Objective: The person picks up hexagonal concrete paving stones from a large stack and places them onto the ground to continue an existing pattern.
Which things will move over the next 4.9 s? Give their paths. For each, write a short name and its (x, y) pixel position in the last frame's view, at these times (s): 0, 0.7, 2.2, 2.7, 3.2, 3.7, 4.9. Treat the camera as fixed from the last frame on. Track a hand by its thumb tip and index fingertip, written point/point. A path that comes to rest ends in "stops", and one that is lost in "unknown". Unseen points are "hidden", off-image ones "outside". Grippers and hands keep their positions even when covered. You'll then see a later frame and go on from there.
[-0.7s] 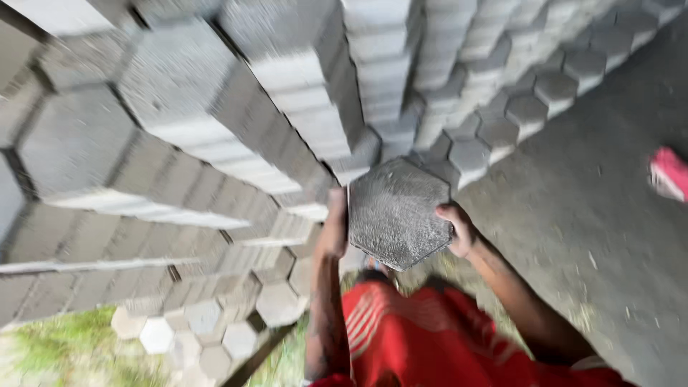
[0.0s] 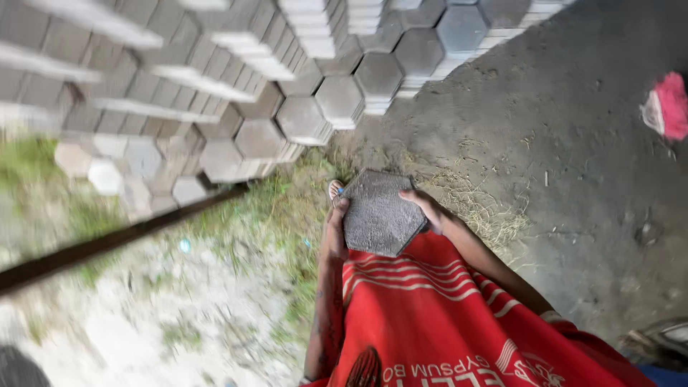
gray hexagonal concrete paving stone: (381, 212) (298, 335) outside outside outside outside (141, 242)
left hand: (350, 200)/(351, 201) (282, 348)/(290, 340) outside outside outside outside (140, 232)/(144, 224)
right hand: (405, 190)/(397, 192) (279, 313)/(297, 290) (153, 351)/(162, 348) outside/(72, 381) outside/(14, 360) (2, 346)/(24, 330) (146, 243)/(157, 236)

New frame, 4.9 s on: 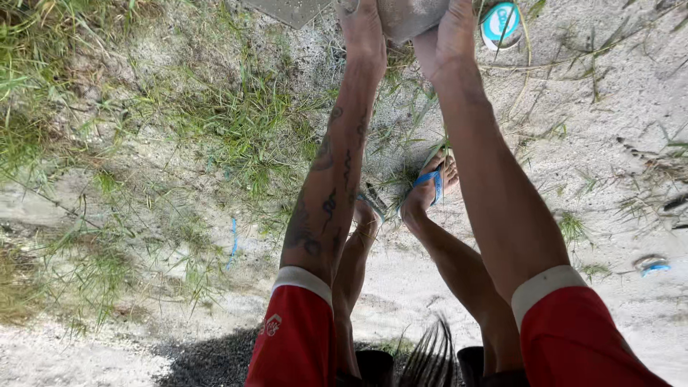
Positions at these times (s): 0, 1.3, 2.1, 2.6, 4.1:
gray hexagonal concrete paving stone: (406, 13) outside outside hidden hidden

